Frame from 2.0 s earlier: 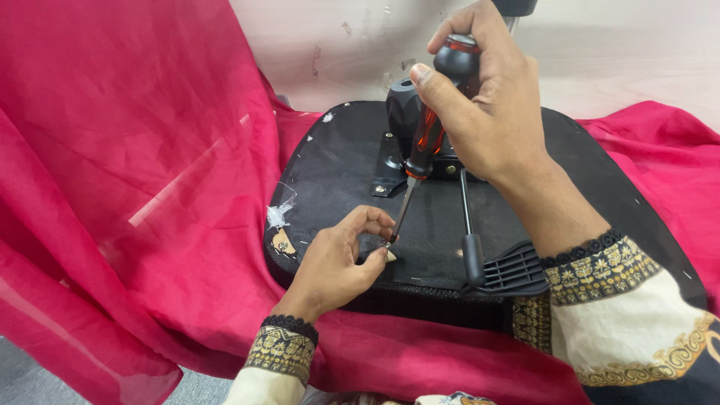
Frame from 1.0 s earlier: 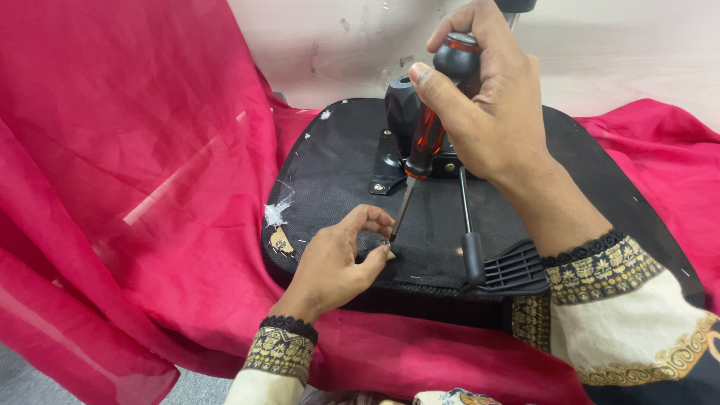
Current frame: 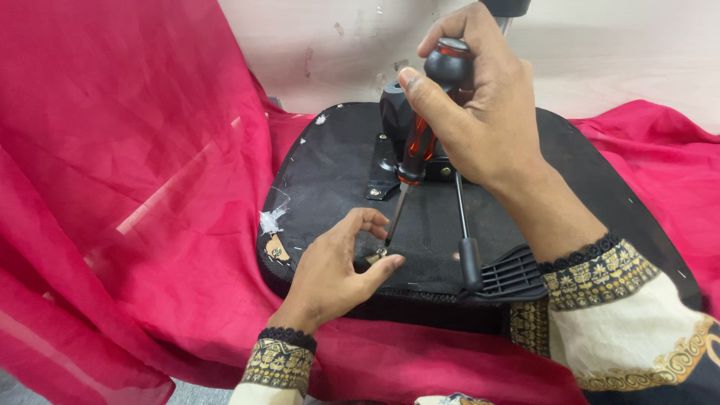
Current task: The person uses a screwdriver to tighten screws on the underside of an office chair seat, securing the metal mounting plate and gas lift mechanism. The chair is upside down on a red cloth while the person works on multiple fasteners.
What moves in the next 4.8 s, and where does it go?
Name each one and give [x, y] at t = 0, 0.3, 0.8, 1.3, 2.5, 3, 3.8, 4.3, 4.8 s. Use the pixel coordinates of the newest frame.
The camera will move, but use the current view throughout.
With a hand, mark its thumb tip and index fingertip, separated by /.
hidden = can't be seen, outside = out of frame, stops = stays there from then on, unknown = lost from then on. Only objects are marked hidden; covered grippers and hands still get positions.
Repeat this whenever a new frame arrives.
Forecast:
red and black screwdriver: [419, 147] [419, 151] [417, 155] [416, 156] [402, 153] [403, 158] [398, 157] [386, 154] [403, 153]
left hand: [393, 263]/[378, 225] [387, 258]/[374, 225] [392, 260]/[380, 227] [391, 264]/[381, 237] [398, 256]/[385, 242] [392, 247]/[396, 242] [396, 238]/[402, 230] [390, 233]/[400, 229] [390, 228]/[393, 222]
right hand: [415, 81]/[436, 58] [407, 81]/[431, 57] [405, 84]/[426, 63] [403, 89]/[422, 62] [369, 135]/[411, 53] [377, 129]/[402, 75] [369, 168]/[383, 112] [386, 165]/[362, 107] [373, 155]/[369, 130]

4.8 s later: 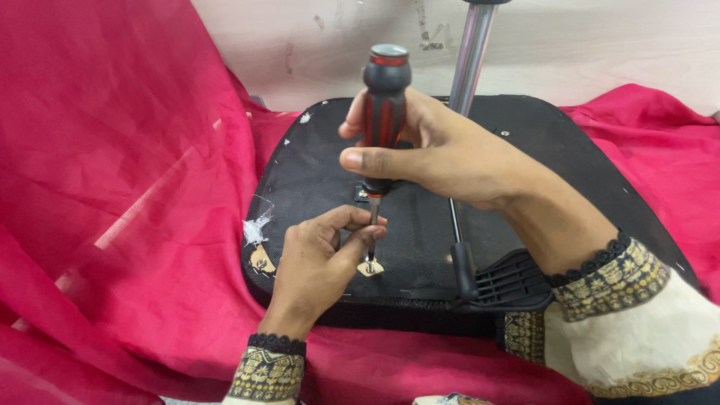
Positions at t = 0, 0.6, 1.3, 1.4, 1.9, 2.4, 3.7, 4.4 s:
red and black screwdriver: [380, 154] [382, 150] [375, 154] [384, 152] [348, 162] [370, 150] [390, 147] [375, 143]
left hand: [377, 229]/[380, 223] [390, 227]/[382, 221] [384, 243]/[381, 227] [384, 236]/[371, 227] [362, 240]/[380, 224] [372, 253]/[376, 240] [384, 263]/[369, 250] [379, 261]/[373, 245]
right hand: [346, 160]/[343, 130] [343, 179]/[371, 154] [350, 199]/[367, 159] [361, 194]/[388, 168] [356, 201]/[330, 175] [352, 172]/[339, 128] [356, 171]/[359, 144] [354, 167]/[354, 145]

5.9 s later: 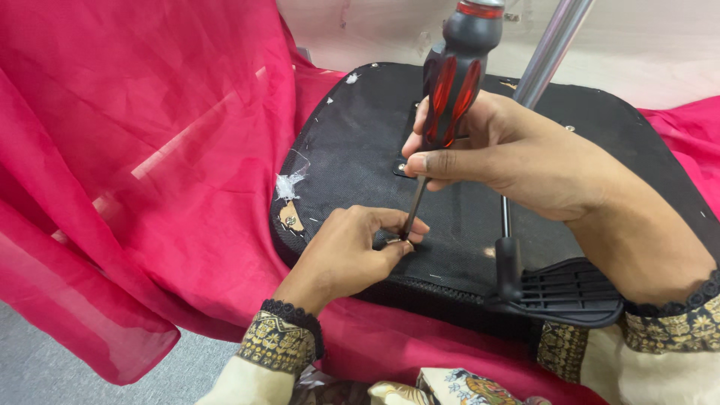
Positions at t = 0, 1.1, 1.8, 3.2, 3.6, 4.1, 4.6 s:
red and black screwdriver: [442, 119] [450, 117] [462, 128] [431, 124] [459, 131] [435, 129] [446, 135]
left hand: [408, 244]/[421, 228] [416, 231]/[412, 221] [423, 229]/[405, 220] [400, 237]/[411, 228] [426, 254]/[398, 236] [410, 248]/[423, 236] [413, 252]/[416, 226]
right hand: [422, 162]/[414, 132] [422, 136]/[420, 99] [411, 145]/[437, 122] [421, 166]/[397, 116] [415, 173]/[453, 154] [420, 175]/[413, 140] [411, 188]/[416, 170]

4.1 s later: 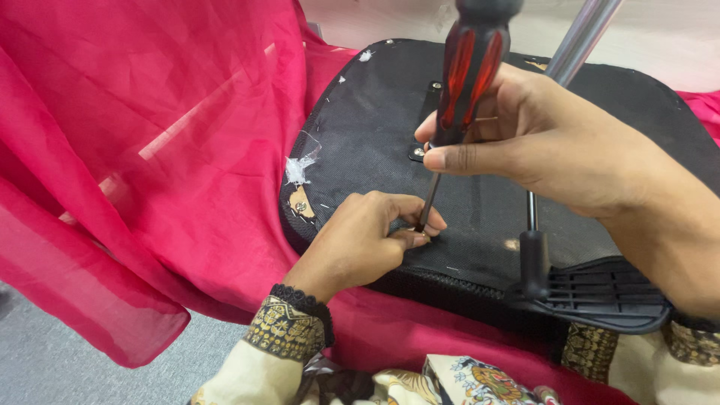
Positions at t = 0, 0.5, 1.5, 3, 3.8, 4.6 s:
red and black screwdriver: [457, 110] [469, 117] [430, 110] [481, 105] [496, 110] [471, 114]
left hand: [426, 238]/[439, 226] [429, 242]/[432, 214] [415, 236]/[432, 222] [437, 225]/[418, 218] [432, 238]/[436, 223] [434, 242]/[431, 225]
right hand: [439, 161]/[432, 122] [430, 175]/[435, 155] [438, 161]/[440, 118] [436, 143]/[459, 131] [436, 131]/[443, 100] [450, 168]/[434, 141]

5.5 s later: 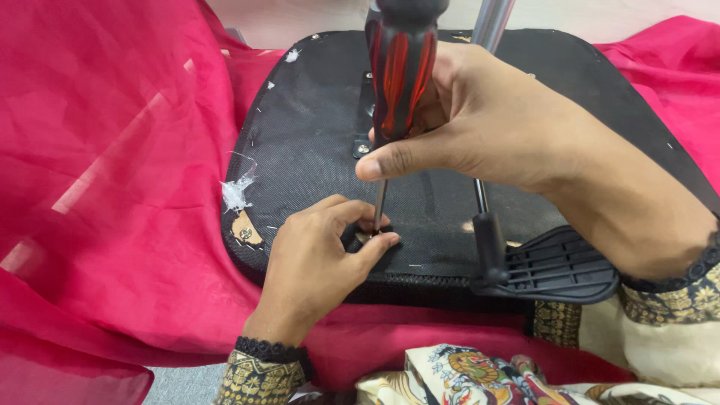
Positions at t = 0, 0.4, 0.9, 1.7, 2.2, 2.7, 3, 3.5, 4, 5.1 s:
red and black screwdriver: [395, 110] [363, 109] [277, 305] [333, 140] [375, 103] [392, 98] [396, 102] [378, 103] [367, 100] [381, 102]
left hand: [397, 235]/[381, 221] [389, 237]/[388, 219] [378, 235]/[390, 220] [383, 239]/[385, 222] [391, 244]/[370, 225] [385, 237]/[393, 215] [387, 229]/[380, 215] [384, 239]/[380, 218] [389, 213]/[377, 207] [387, 209]/[393, 184]
right hand: [371, 175]/[375, 124] [374, 139]/[356, 106] [412, 298]/[333, 253] [350, 200]/[323, 134] [338, 131]/[338, 99] [368, 109]/[361, 90] [348, 111]/[372, 103] [358, 134]/[357, 73] [360, 110]/[331, 32] [357, 126]/[348, 80]

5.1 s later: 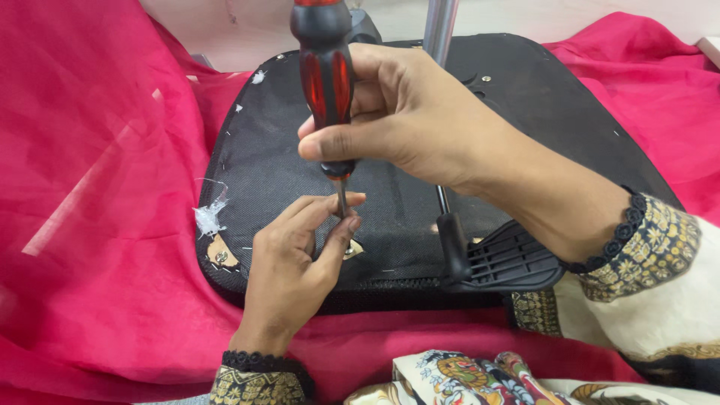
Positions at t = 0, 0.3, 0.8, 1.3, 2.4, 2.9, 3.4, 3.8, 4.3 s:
red and black screwdriver: [333, 121] [339, 123] [305, 132] [326, 117] [332, 115] [349, 120] [331, 117] [358, 119] [342, 125]
left hand: [356, 219]/[359, 195] [354, 226]/[349, 212] [355, 228]/[343, 196] [354, 224]/[345, 203] [352, 229]/[345, 220] [357, 242]/[335, 238] [357, 239]/[348, 233] [360, 244]/[338, 236] [348, 250]/[356, 225]
right hand: [311, 147]/[300, 103] [290, 136]/[299, 112] [294, 165]/[310, 141] [312, 134]/[292, 104] [324, 161]/[289, 96] [317, 165]/[335, 102] [328, 134]/[306, 103] [327, 145]/[332, 109] [335, 152]/[317, 123]

